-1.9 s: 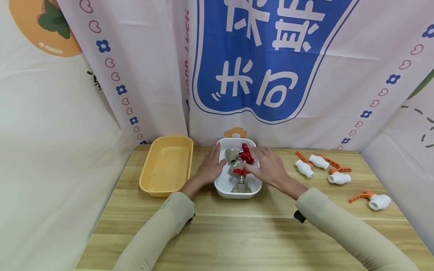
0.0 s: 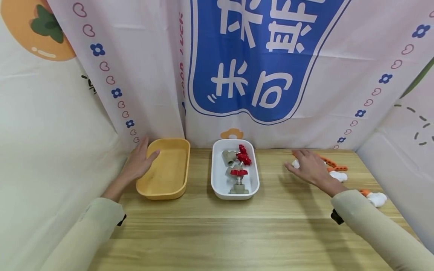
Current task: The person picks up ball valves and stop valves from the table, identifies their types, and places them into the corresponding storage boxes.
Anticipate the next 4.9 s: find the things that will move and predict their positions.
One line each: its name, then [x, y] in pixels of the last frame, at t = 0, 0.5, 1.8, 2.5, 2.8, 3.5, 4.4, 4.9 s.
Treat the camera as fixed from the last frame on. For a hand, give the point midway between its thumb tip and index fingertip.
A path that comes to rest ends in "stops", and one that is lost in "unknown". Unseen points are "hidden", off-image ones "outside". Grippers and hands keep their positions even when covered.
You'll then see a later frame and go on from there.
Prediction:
yellow plastic storage box: [165, 169] [165, 169] [168, 168] [176, 167] [182, 167] [185, 167] [189, 167] [189, 168]
white ball valve with orange lever: [297, 163] [297, 163] [298, 164] [298, 164] [298, 164] [296, 163] [290, 158] [281, 153]
left hand: [148, 142] [144, 148] [149, 152] [158, 151] [163, 151] [165, 151] [169, 150] [169, 150]
right hand: [283, 157] [289, 160] [288, 163] [287, 163] [287, 163] [286, 163] [281, 159] [271, 157]

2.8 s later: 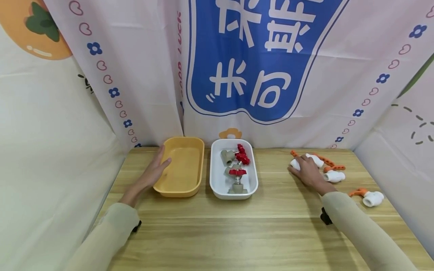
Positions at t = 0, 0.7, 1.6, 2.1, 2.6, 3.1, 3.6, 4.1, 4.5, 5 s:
white ball valve with orange lever: [296, 163] [295, 162] [289, 157] [280, 153] [264, 150] [245, 145] [227, 144] [212, 144] [204, 143] [194, 141]
right hand: [285, 162] [284, 162] [279, 159] [270, 157] [253, 153] [235, 149] [217, 147] [200, 149] [194, 148] [185, 147]

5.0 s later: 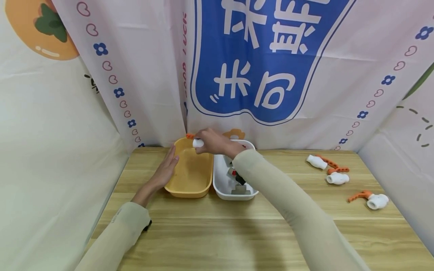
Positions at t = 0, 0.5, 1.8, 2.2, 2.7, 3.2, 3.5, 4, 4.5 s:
white ball valve with orange lever: [198, 142] [193, 146] [198, 156] stops
right hand: [189, 147] [184, 151] [187, 153] [188, 151] [191, 148] [199, 146] [205, 144] [216, 145] [227, 147]

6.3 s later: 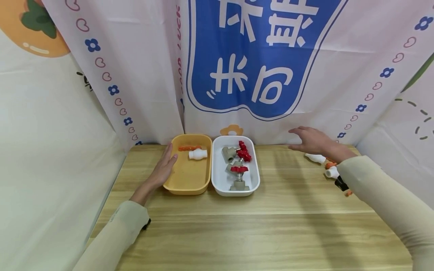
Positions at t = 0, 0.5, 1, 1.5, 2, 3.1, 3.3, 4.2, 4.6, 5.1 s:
right hand: [282, 140] [291, 141] [294, 143] [297, 148] [298, 151] [299, 153] [299, 153] [299, 157] [300, 154] [298, 153]

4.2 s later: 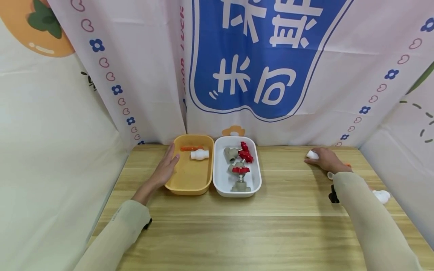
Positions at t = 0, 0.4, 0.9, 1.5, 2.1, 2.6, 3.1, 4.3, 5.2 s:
white ball valve with orange lever: [314, 156] [314, 154] [312, 154] [309, 152] [301, 150] [288, 150] [273, 149] [242, 151] [222, 152]
right hand: [301, 158] [302, 155] [300, 154] [297, 154] [290, 152] [277, 152] [262, 152] [232, 154] [211, 154]

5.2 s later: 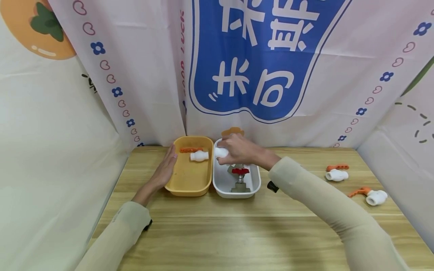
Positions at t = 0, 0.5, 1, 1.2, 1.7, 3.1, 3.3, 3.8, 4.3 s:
white ball valve with orange lever: [222, 153] [209, 153] [199, 156] [196, 157] [190, 157] [187, 168] stops
right hand: [211, 156] [198, 156] [190, 160] [186, 161] [179, 160] [178, 165] [180, 162] [183, 158] [192, 158]

